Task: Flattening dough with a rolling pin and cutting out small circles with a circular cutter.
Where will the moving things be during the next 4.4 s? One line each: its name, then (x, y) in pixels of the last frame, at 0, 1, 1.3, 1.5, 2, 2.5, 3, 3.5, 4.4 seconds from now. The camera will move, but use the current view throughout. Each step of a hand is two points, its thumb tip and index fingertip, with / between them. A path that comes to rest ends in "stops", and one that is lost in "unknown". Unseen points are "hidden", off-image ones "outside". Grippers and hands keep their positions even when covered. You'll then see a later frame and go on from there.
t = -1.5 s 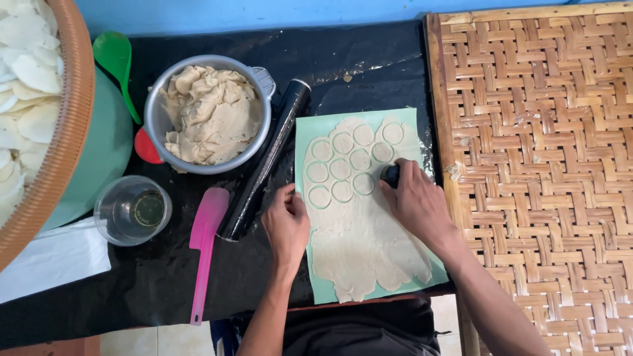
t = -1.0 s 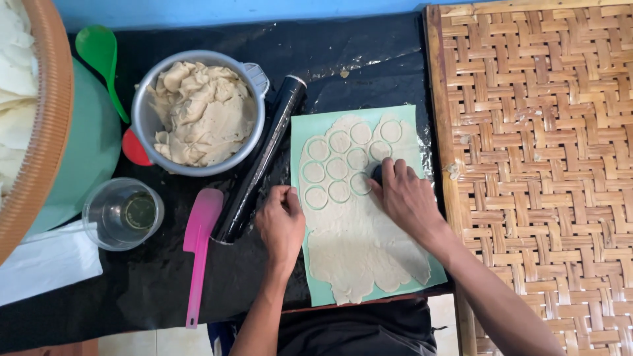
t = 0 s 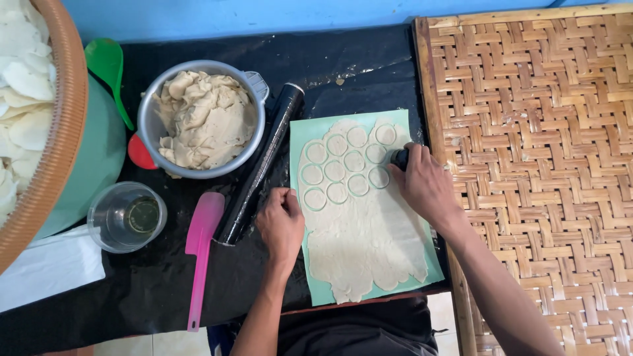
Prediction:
small black circular cutter: (401, 158) (423, 151) (350, 201) (321, 204) (312, 206) (317, 200) (338, 198) (336, 198) (362, 192)
left hand: (292, 192)/(291, 197) (290, 189)/(290, 194) (290, 177)/(290, 180) (289, 176)/(287, 180) (287, 175)/(285, 181) (287, 174)/(286, 179) (290, 176)/(288, 182) stops
right hand: (389, 166)/(411, 151) (411, 152)/(426, 144) (343, 208)/(359, 188) (312, 218)/(327, 192) (304, 215)/(318, 199) (309, 211)/(325, 194) (326, 206)/(345, 192) (326, 205)/(344, 194) (353, 201)/(371, 183)

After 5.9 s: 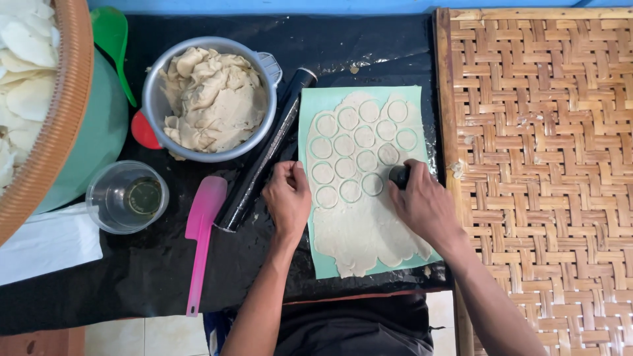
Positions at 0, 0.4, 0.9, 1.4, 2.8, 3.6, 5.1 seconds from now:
small black circular cutter: (399, 175) (393, 174) (393, 175) (421, 170) (389, 186) (327, 204) (332, 219)
green mat with flattened dough: (367, 181) (367, 181) (367, 181) (367, 181) (371, 172) (371, 161) (371, 161)
left hand: (299, 164)/(298, 170) (301, 165)/(300, 169) (302, 165)/(300, 171) (303, 166)/(301, 172) (298, 156)/(300, 155) (326, 264)/(312, 256) (323, 253)/(312, 249)
right hand: (389, 182)/(411, 166) (383, 177)/(404, 175) (382, 183)/(402, 174) (410, 171)/(431, 158) (381, 190)/(394, 179) (318, 214)/(337, 202) (327, 230)/(341, 213)

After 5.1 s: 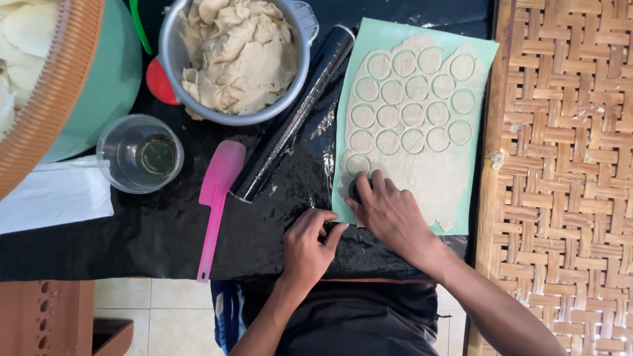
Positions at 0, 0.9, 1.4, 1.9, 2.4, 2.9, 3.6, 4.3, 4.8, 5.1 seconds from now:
small black circular cutter: (357, 189) (380, 162) (379, 165) (387, 191) (381, 189) (415, 177) (393, 166) (385, 168) (394, 196) (388, 195)
green mat with flattened dough: (412, 129) (412, 129) (412, 129) (412, 129) (412, 129) (411, 131) (405, 135) stops
left hand: (344, 224)/(333, 218) (346, 224)/(336, 218) (346, 226)/(336, 219) (347, 226)/(335, 220) (346, 226)/(335, 221) (339, 215)/(330, 211) (323, 209)/(317, 203) stops
right hand: (350, 200)/(368, 183) (366, 170)/(389, 158) (367, 173)/(387, 164) (378, 202)/(397, 181) (372, 199)/(391, 186) (402, 182)/(422, 169) (378, 173)/(402, 162) (376, 171)/(401, 163) (384, 207)/(404, 185) (379, 203)/(402, 193)

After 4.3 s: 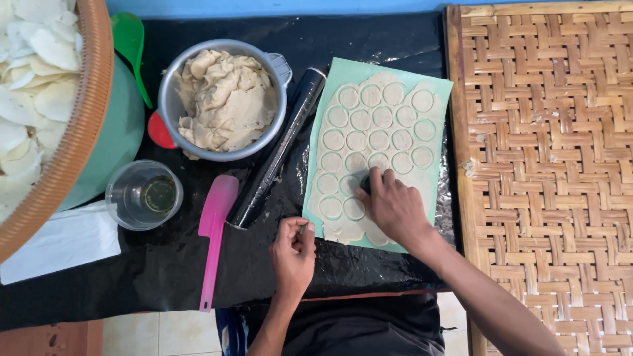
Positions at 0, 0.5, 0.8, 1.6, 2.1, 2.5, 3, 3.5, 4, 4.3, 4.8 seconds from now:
small black circular cutter: (367, 184) (377, 208) (373, 209) (401, 186) (394, 188) (393, 185) (424, 184) (416, 182) (424, 178) (407, 206) (398, 208)
right hand: (359, 188)/(381, 179) (369, 220)/(385, 198) (366, 217)/(385, 205) (390, 193)/(410, 176) (383, 194)/(405, 185) (380, 191)/(403, 185) (414, 189)/(435, 176) (406, 185)/(430, 183) (410, 185)/(431, 179) (395, 215)/(415, 198) (389, 215)/(410, 203)

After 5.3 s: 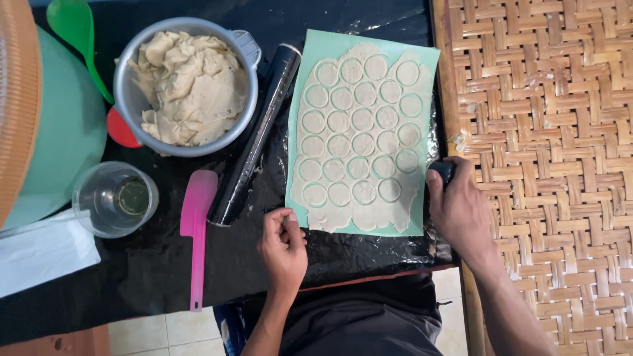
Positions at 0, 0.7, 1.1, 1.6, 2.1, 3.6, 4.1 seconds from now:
small black circular cutter: (441, 172) (374, 210) (369, 213) (371, 214) (404, 211) (451, 195) (345, 211)
left hand: (295, 218)/(292, 214) (293, 216)/(288, 212) (295, 216)/(290, 214) (296, 216)/(291, 214) (297, 215)/(290, 213) (314, 226)/(305, 222) (314, 226)/(301, 223)
right hand: (425, 176)/(445, 163) (366, 222)/(385, 201) (363, 222)/(384, 208) (365, 223)/(385, 209) (393, 220)/(414, 200) (435, 195)/(457, 191) (333, 222)/(355, 203)

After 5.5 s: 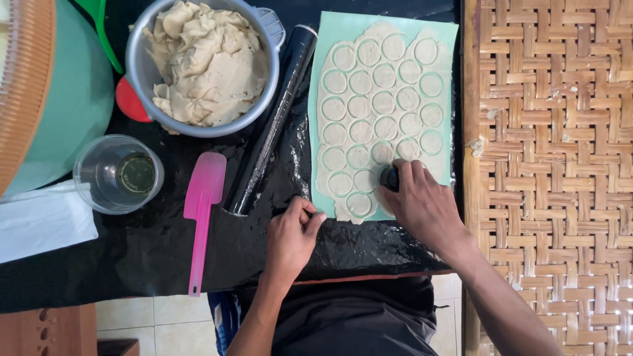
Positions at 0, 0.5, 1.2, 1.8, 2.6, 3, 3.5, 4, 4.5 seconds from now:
small black circular cutter: (390, 178) (386, 174) (386, 175) (333, 143) (325, 133) (421, 149) (509, 155) (499, 165) (499, 165)
green mat with flattened dough: (383, 117) (383, 117) (383, 117) (383, 117) (383, 117) (383, 117) (376, 122) (382, 115) (386, 130)
left hand: (323, 215)/(311, 213) (323, 215)/(311, 211) (324, 216)/(312, 213) (321, 217)/(308, 215) (321, 216)/(309, 213) (348, 170)/(337, 170) (313, 105)/(297, 108) (316, 108)/(311, 116) (317, 128)/(325, 124)
right hand: (384, 190)/(400, 165) (377, 184)/(399, 174) (373, 184)/(399, 175) (326, 155)/(345, 128) (316, 144)/(339, 132) (404, 149)/(427, 143) (487, 155)/(529, 135) (326, 217)/(338, 182) (178, 281)/(170, 276)

